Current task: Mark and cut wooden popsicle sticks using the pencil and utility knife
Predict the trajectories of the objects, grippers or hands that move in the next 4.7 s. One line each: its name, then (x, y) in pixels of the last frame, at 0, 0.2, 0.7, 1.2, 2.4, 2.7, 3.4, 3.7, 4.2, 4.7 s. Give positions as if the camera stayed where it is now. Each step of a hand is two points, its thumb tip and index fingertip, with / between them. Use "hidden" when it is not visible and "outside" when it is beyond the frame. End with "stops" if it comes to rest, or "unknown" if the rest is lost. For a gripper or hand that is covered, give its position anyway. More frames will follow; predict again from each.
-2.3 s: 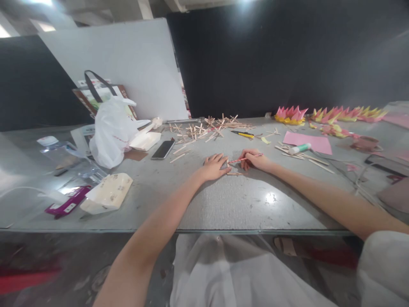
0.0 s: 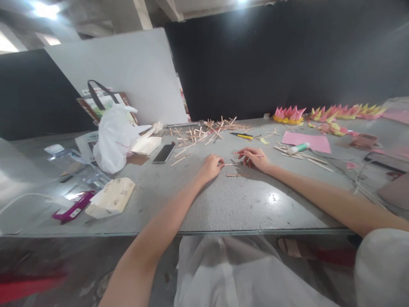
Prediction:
red striped pencil: (249, 155) (252, 158) (251, 161) (250, 161) (248, 162) (249, 162) (248, 162) (248, 162) (247, 162) (244, 165)
right hand: (243, 152)/(237, 155) (240, 156)/(237, 162) (239, 160)/(235, 165) (238, 161)/(235, 165) (237, 162)/(235, 166) (238, 161)/(236, 165) (238, 161)/(236, 166) (237, 161)/(236, 166) (237, 162)/(235, 166) (236, 165)/(231, 165)

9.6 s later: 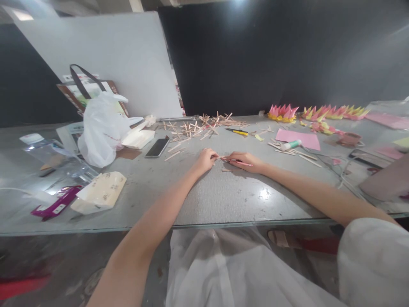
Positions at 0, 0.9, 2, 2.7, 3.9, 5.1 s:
wooden popsicle stick: (222, 158) (222, 158) (222, 158) (220, 158) (215, 139) (214, 139)
left hand: (217, 158)/(219, 159) (217, 158)/(219, 159) (217, 158)/(219, 159) (214, 152)/(217, 154) (218, 143)/(208, 127) (220, 143)/(206, 131)
right hand: (232, 162)/(223, 160) (232, 162)/(223, 160) (231, 162)/(223, 160) (231, 162)/(225, 160) (232, 159)/(230, 163) (231, 161)/(235, 166)

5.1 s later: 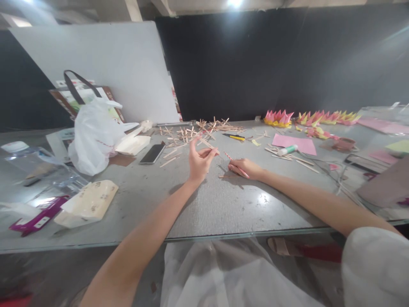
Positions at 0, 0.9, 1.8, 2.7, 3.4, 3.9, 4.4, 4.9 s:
red striped pencil: (238, 166) (238, 166) (237, 166) (239, 159) (243, 154) stops
wooden popsicle stick: (210, 146) (210, 147) (211, 149) (211, 149) (221, 164) (225, 167) stops
left hand: (217, 149)/(203, 137) (217, 150)/(204, 140) (219, 151)/(205, 141) (219, 152)/(205, 139) (220, 164)/(217, 164) (222, 169)/(222, 171) stops
right hand: (229, 167)/(233, 172) (228, 168)/(233, 172) (229, 168)/(233, 172) (234, 165)/(229, 157) (233, 161)/(229, 152) (231, 164)/(230, 165) stops

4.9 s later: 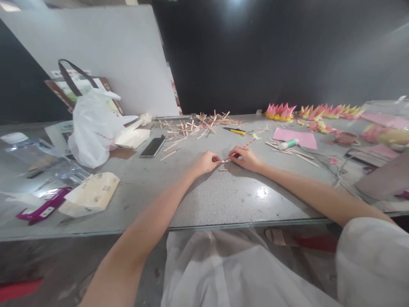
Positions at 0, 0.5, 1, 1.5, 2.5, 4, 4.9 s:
red striped pencil: (241, 149) (241, 149) (241, 149) (240, 149) (241, 148) (237, 158) (236, 163)
wooden popsicle stick: (224, 161) (224, 161) (224, 161) (224, 160) (221, 153) (212, 149) (213, 147)
left hand: (222, 163)/(221, 165) (222, 163)/(222, 165) (222, 162)/(221, 165) (221, 161)/(221, 163) (215, 150)/(218, 150) (219, 153)/(211, 144) (217, 151)/(214, 138)
right hand: (229, 158)/(230, 159) (229, 158)/(230, 159) (229, 158)/(231, 158) (230, 157)/(230, 157) (228, 159)/(228, 158) (228, 159)/(230, 162) (229, 163)/(217, 154)

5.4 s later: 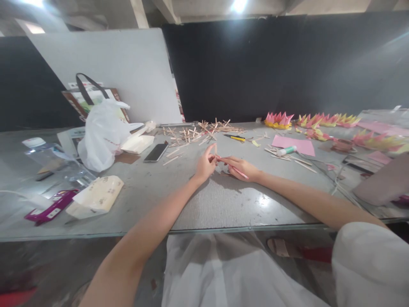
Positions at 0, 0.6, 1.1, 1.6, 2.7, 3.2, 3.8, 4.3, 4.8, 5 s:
right hand: (229, 167)/(217, 160) (230, 166)/(217, 160) (230, 164)/(220, 155) (231, 165)/(220, 156) (230, 168)/(220, 158) (232, 163)/(224, 150) (229, 171)/(220, 158) (231, 169)/(220, 156) (231, 171)/(218, 159) (231, 170)/(219, 159)

